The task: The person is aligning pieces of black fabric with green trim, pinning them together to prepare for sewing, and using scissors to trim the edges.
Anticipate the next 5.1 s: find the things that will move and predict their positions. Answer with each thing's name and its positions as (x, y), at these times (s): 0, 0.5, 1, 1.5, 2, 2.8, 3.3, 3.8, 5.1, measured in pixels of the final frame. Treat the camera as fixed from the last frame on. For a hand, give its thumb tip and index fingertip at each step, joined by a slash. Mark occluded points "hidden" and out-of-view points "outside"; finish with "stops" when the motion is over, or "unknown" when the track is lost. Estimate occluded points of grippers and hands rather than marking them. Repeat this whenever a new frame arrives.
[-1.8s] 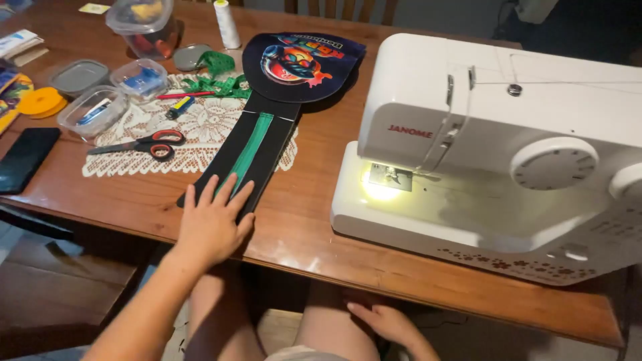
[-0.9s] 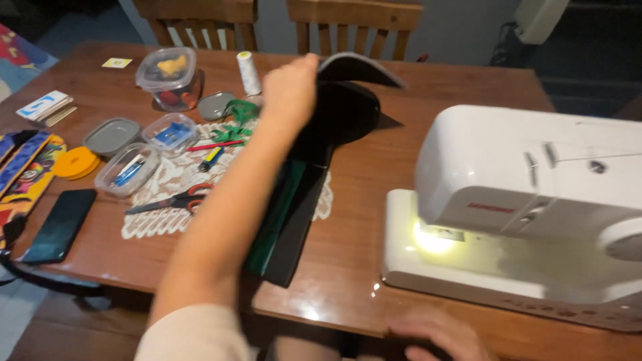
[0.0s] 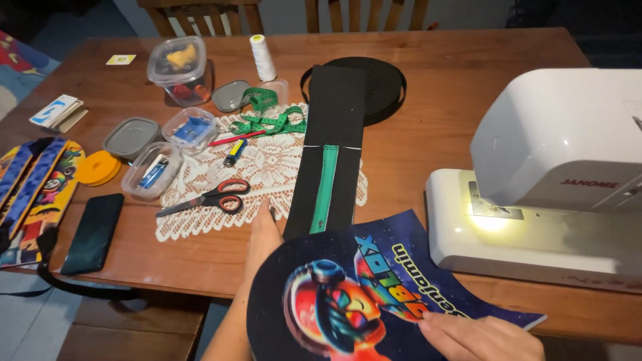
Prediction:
Roblox printed fabric panel with black back: (366, 296) (371, 308) (311, 257) (281, 255) (288, 241) (289, 224) (303, 243) (308, 240) (301, 249)
black fabric strip with green zipper: (333, 148) (324, 158) (303, 134) (296, 135) stops
left hand: (293, 238)/(265, 198) (280, 227)/(276, 220) (277, 203)/(253, 158) (259, 308)/(259, 302) (336, 266)/(324, 223) (336, 264)/(318, 205) (336, 321)/(330, 234) (339, 314)/(328, 232) (345, 313)/(345, 241)
right hand: (434, 350)/(420, 322) outside/(416, 343) (321, 311)/(302, 290) (363, 299)/(376, 298) (339, 218)/(356, 219) (358, 214)/(368, 200) (371, 255)/(376, 236) (374, 239)/(374, 232) (380, 235)/(372, 227)

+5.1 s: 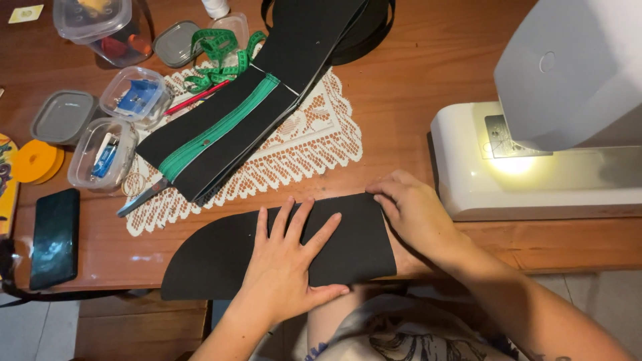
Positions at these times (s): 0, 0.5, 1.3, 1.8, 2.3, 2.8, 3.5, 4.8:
Roblox printed fabric panel with black back: (286, 249) (283, 247) (285, 238) (283, 242) (280, 240) (262, 265) (258, 262) (283, 246)
black fabric strip with green zipper: (264, 90) (264, 90) (264, 90) (264, 90) (264, 90) (264, 90) (279, 73) (267, 84)
red and black scissors: (143, 198) (143, 198) (143, 198) (143, 198) (143, 198) (143, 198) (161, 193) (411, 240)
left hand: (350, 290)/(340, 215) (351, 291)/(344, 216) (352, 253)/(364, 213) (353, 259)/(361, 215) (369, 291)/(380, 254) (388, 300)/(388, 289) (366, 308)/(382, 290) (376, 301)/(384, 298)
right hand: (379, 197)/(368, 189) (380, 201)/(368, 201) (389, 244)/(424, 305) (392, 278)/(383, 256) (389, 289)/(381, 274) (163, 241)/(175, 230) (179, 170)/(175, 164) (443, 267)/(436, 245)

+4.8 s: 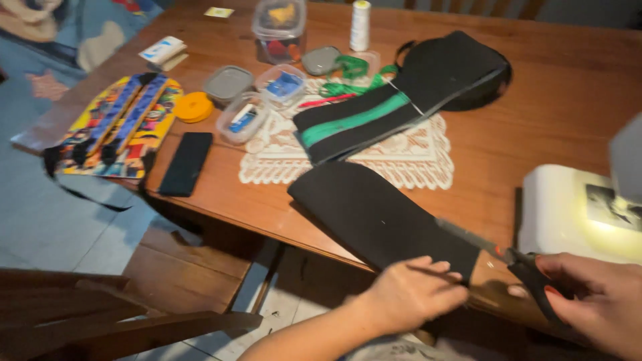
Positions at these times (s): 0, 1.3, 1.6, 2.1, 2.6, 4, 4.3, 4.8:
Roblox printed fabric panel with black back: (381, 223) (425, 221) (413, 218) (401, 229) (393, 226) (397, 223) (397, 223) (403, 227)
red and black scissors: (502, 254) (490, 292) (485, 239) (425, 169) (427, 169) (440, 170) stops
left hand: (454, 294)/(462, 295) (460, 278)/(468, 273) (474, 293)/(480, 279) (497, 302)/(483, 272) (456, 289)/(453, 247) (458, 288)/(470, 254) (459, 291)/(472, 254) (395, 238)/(391, 208)
right hand: (522, 292)/(519, 271) (516, 328)/(548, 324) (494, 283)/(502, 253) (442, 182)/(458, 182) (462, 183)/(468, 180) (449, 229)/(458, 219) (452, 229)/(458, 213) (414, 225)/(407, 208)

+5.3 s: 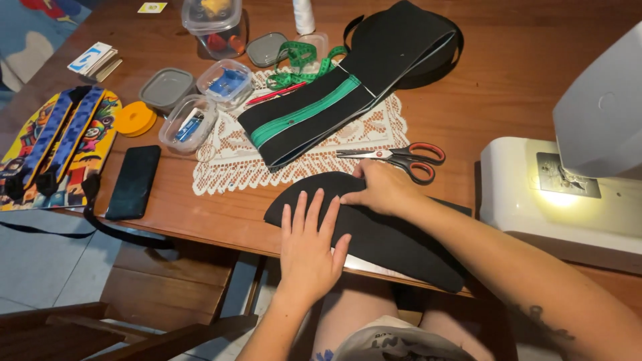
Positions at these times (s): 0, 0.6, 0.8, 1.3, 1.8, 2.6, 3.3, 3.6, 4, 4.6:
Roblox printed fabric panel with black back: (366, 229) (320, 230) (333, 232) (345, 242) (334, 309) (351, 341) (301, 338) (279, 342) outside outside
red and black scissors: (393, 156) (393, 156) (393, 156) (393, 156) (393, 156) (393, 156) (392, 155) (371, 166) (313, 278) (249, 316)
left hand: (347, 236)/(337, 197) (310, 221)/(291, 194) (328, 224)/(300, 193) (272, 203)/(301, 185) (309, 286)/(319, 263) (352, 292)/(362, 276) (309, 271)/(324, 264) (285, 274)/(298, 267) (256, 305)/(266, 295) (211, 338)/(215, 335)
right hand: (343, 200)/(360, 180) (344, 218)/(345, 171) (362, 221)/(359, 182) (385, 223)/(397, 199) (364, 323)/(415, 300) (352, 291)/(352, 283) (424, 157)/(427, 157) (401, 180)/(407, 166) (343, 321)/(364, 273) (284, 346)/(305, 298)

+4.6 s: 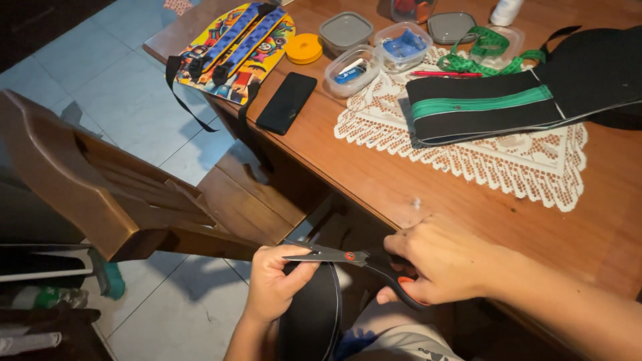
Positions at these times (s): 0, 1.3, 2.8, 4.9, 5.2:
Roblox printed fabric panel with black back: (311, 311) (326, 274) (509, 216) (538, 223) (538, 223)
red and black scissors: (356, 259) (356, 133) (377, 135) stops
clear oblong pin container: (351, 70) (351, 70) (351, 70) (362, 71) (378, 80)
left hand: (317, 259)/(321, 259) (286, 212)/(316, 215) outside (375, 93)/(349, 61) (389, 107)/(371, 45)
right hand: (380, 301)/(414, 271) (373, 144)/(380, 146) outside outside outside

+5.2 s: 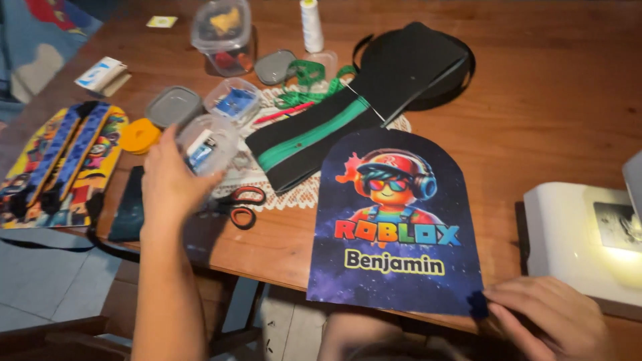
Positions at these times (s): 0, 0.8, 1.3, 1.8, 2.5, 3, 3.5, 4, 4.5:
clear oblong pin container: (206, 148) (394, 266) (393, 270) (391, 269) stops
left hand: (221, 174)/(173, 126) (409, 312)/(392, 236) (403, 298)/(391, 250) (392, 293)/(395, 261) (401, 287)/(381, 261) (395, 189)/(393, 184) (388, 191)/(390, 189) (380, 185)/(381, 183) (376, 182)/(377, 181)
right hand: (489, 305)/(489, 296) (428, 263)/(420, 251) (418, 258)/(413, 244) (397, 254)/(400, 245) (400, 251)/(408, 252) (391, 178)/(390, 181) (403, 177)/(403, 175) (417, 178)/(421, 171) (451, 158)/(442, 149)

